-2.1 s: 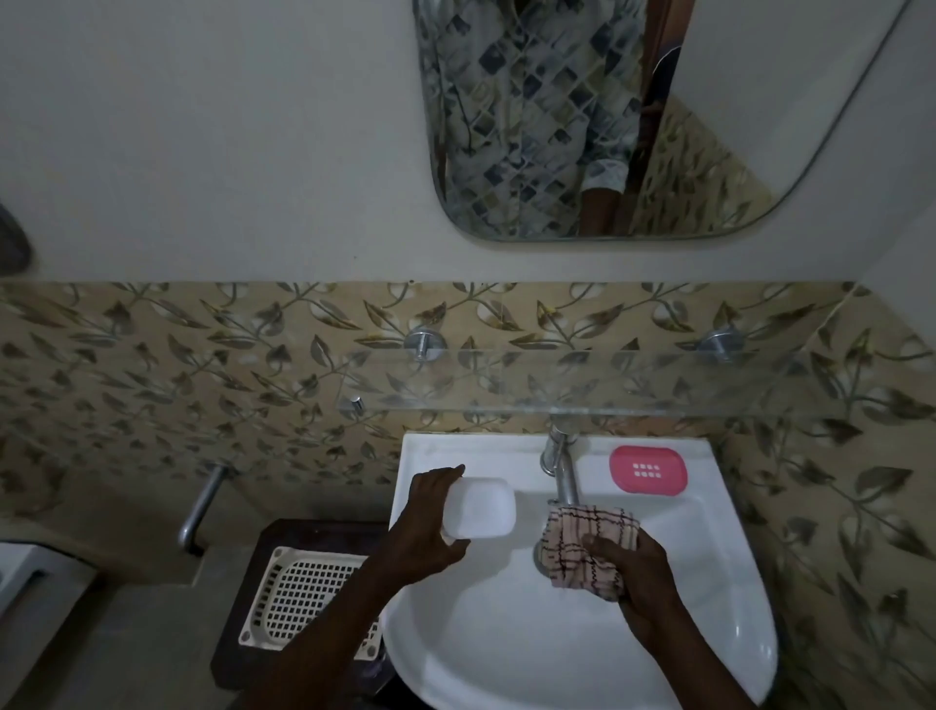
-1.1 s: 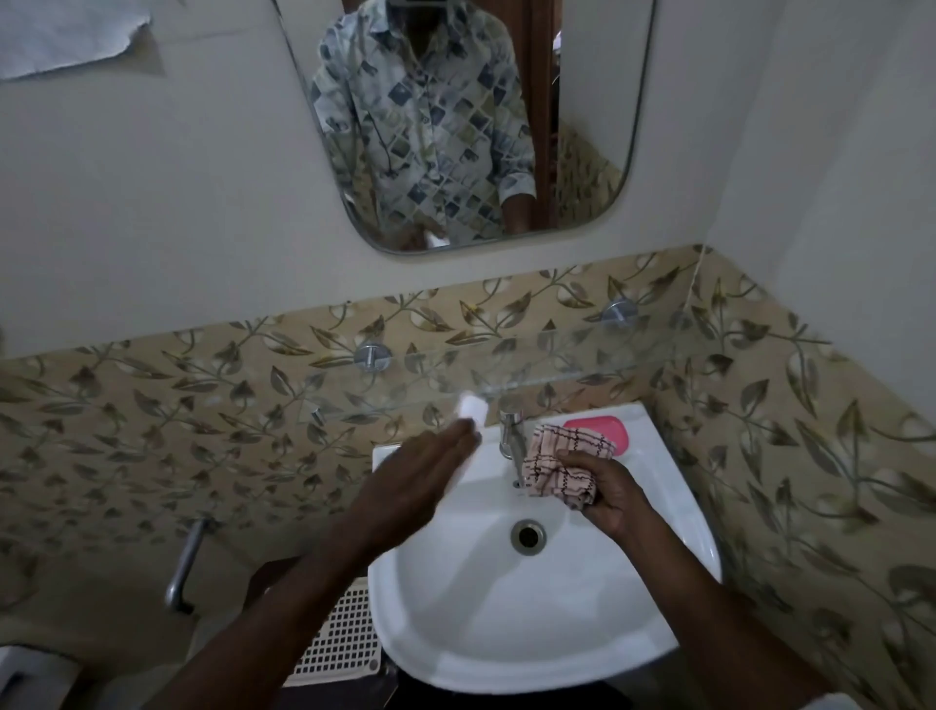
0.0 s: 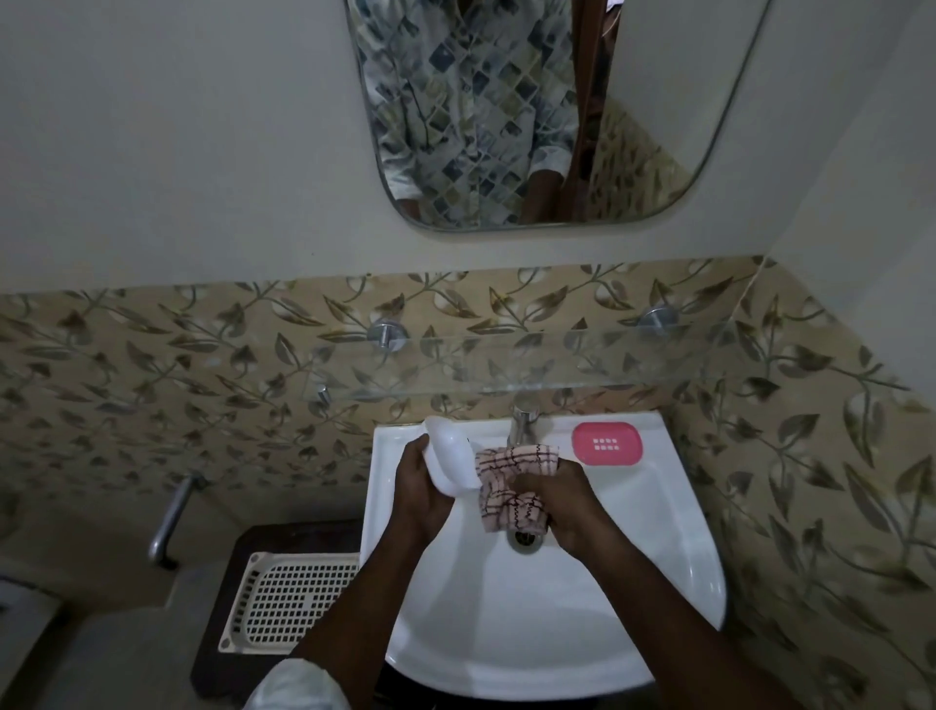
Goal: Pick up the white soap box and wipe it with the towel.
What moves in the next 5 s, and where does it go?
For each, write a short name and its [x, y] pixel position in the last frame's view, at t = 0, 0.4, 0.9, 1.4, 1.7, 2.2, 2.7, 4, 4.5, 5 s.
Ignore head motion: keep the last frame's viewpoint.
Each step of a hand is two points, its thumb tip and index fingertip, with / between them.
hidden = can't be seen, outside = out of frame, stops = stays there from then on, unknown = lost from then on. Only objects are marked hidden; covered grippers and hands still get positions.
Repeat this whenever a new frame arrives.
white soap box lid with pink floral print: [450, 457] [460, 481] [467, 504] [470, 486] [478, 487] [488, 469] [474, 527] [458, 518] [478, 485] [485, 463]
pink plaid towel: [513, 487] [474, 509] [482, 530] [490, 511] [509, 485] [497, 505] [495, 488] [481, 507] [516, 501] [493, 486]
left hand: [439, 439]/[464, 438] [461, 453]/[481, 470] [470, 472]/[488, 494] [463, 451]/[482, 463] [485, 467]/[472, 434] [467, 448]/[501, 466] [463, 480]/[496, 477] [477, 473]/[502, 495] [469, 459]/[471, 432] [467, 415]/[507, 444]
right hand: [516, 483]/[512, 464] [498, 518]/[459, 499] [507, 536]/[470, 519] [482, 502]/[468, 498] [480, 475]/[478, 466] [486, 490]/[474, 481] [494, 478]/[515, 445] [507, 528]/[480, 511] [500, 473]/[486, 466] [512, 508]/[487, 490]

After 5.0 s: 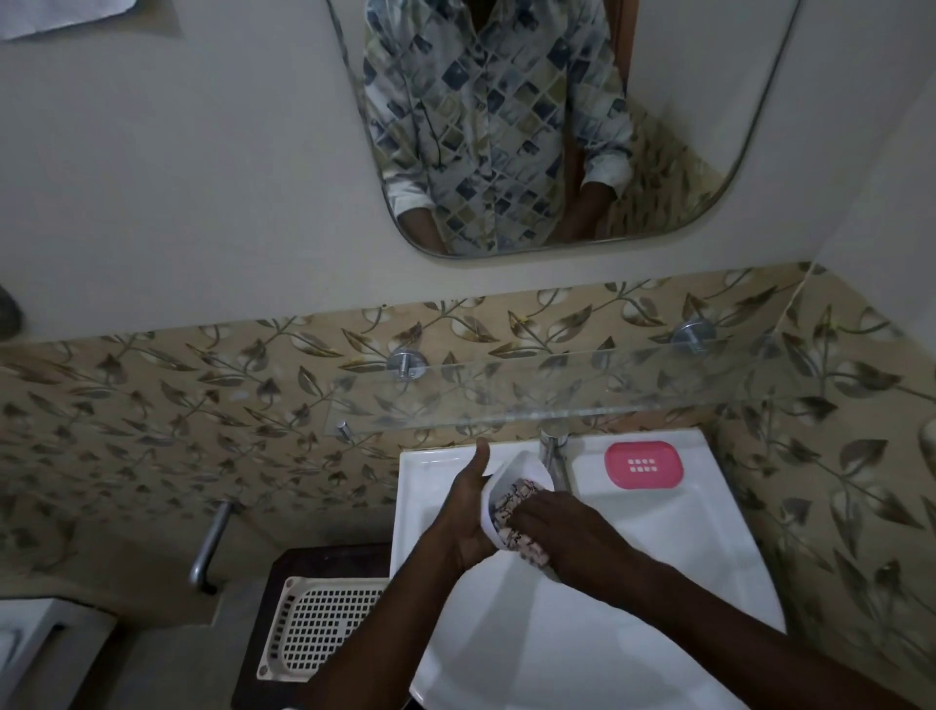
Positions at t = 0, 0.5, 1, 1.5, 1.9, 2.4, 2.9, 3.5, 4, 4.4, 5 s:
white soap box lid with pink floral print: [510, 495] [488, 502] [488, 490] [490, 498] [499, 512] [499, 511] [499, 496] [487, 483] [475, 499] [478, 510] [438, 497]
pink plaid towel: [519, 521] [562, 495] [517, 495] [543, 477] [536, 507] [518, 488] [539, 511] [536, 502] [510, 508] [484, 476] [523, 526]
left hand: [489, 445]/[533, 473] [491, 498]/[493, 473] [481, 482]/[494, 478] [478, 491]/[491, 480] [500, 492]/[500, 488] [476, 497]/[482, 503] [474, 498]/[487, 499] [443, 471]/[460, 455] [451, 471]/[479, 479] [451, 472]/[487, 466] [408, 470]/[451, 464]
right hand: [540, 545]/[513, 526] [552, 476]/[547, 459] [534, 521]/[504, 464] [547, 477]/[546, 434] [532, 513]/[515, 469] [533, 501]/[508, 469] [531, 496]/[530, 475] [525, 506]/[527, 501] [507, 537]/[499, 492] [467, 490]/[481, 446] [525, 506]/[519, 501]

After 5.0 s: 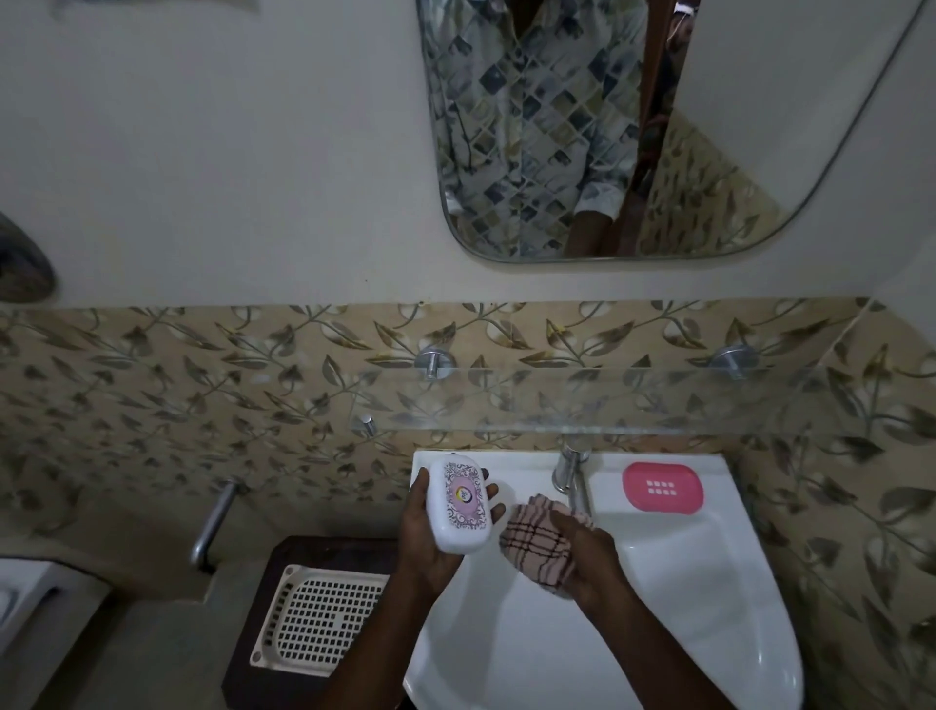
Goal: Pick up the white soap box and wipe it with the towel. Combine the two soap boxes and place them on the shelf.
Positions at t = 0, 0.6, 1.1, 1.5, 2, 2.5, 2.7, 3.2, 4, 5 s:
white soap box lid with pink floral print: [458, 504] [443, 517] [468, 491] [535, 503] [500, 509] [503, 503] [539, 507] [532, 502] [545, 502] [579, 369]
pink soap box base: [663, 487] [663, 487] [663, 487] [663, 487] [664, 487] [641, 506] [570, 516] [555, 511] [568, 502] [580, 402]
pink plaid towel: [540, 542] [489, 477] [502, 481] stops
left hand: [430, 473]/[473, 471] [432, 488]/[462, 482] [439, 470]/[482, 462] [554, 488]/[539, 471] [487, 475]/[509, 476] [527, 489]/[521, 472] [559, 492]/[545, 468] [555, 492]/[553, 470] [526, 479]/[555, 475] [565, 370]/[537, 387]
right hand: [544, 521]/[537, 515] [499, 477]/[525, 458] [482, 480]/[481, 480] [540, 544]/[546, 488] [666, 499]/[666, 514] [650, 514]/[659, 504] [562, 522]/[570, 505] [547, 510]/[557, 475] [553, 500]/[541, 484] [624, 370]/[623, 370]

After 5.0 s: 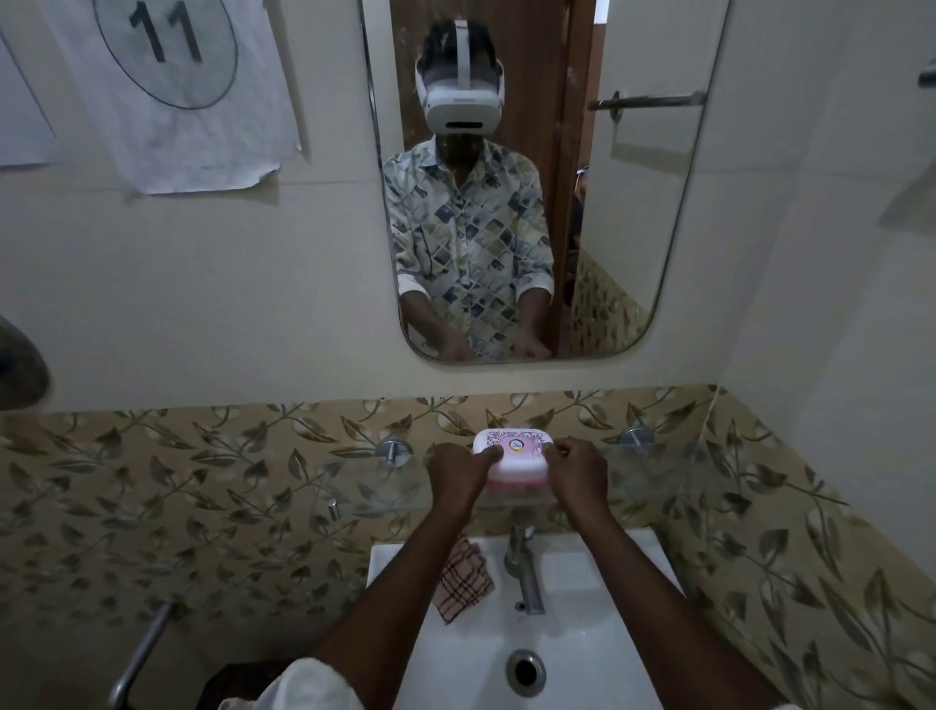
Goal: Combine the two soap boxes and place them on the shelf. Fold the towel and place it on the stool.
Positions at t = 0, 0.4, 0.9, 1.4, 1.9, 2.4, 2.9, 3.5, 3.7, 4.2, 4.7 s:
pink plaid towel: [464, 580] [464, 580] [464, 580] [445, 567] [421, 592] [436, 593] [438, 621] [374, 645] [293, 671] outside outside
left hand: [502, 448]/[481, 465] [502, 448]/[472, 464] [394, 578]/[404, 580] [414, 616]/[417, 627] [365, 576]/[433, 568] [387, 591]/[415, 578] [387, 609]/[396, 611] [309, 630]/[320, 622] [229, 663]/[236, 660] outside outside
right hand: [549, 446]/[549, 447] [551, 444]/[551, 451] [471, 597]/[476, 601] [457, 574]/[467, 563] [426, 640]/[426, 602] [481, 586]/[470, 576] [490, 610]/[478, 601] [437, 636]/[424, 617] [354, 655]/[362, 628] outside/[335, 705] outside

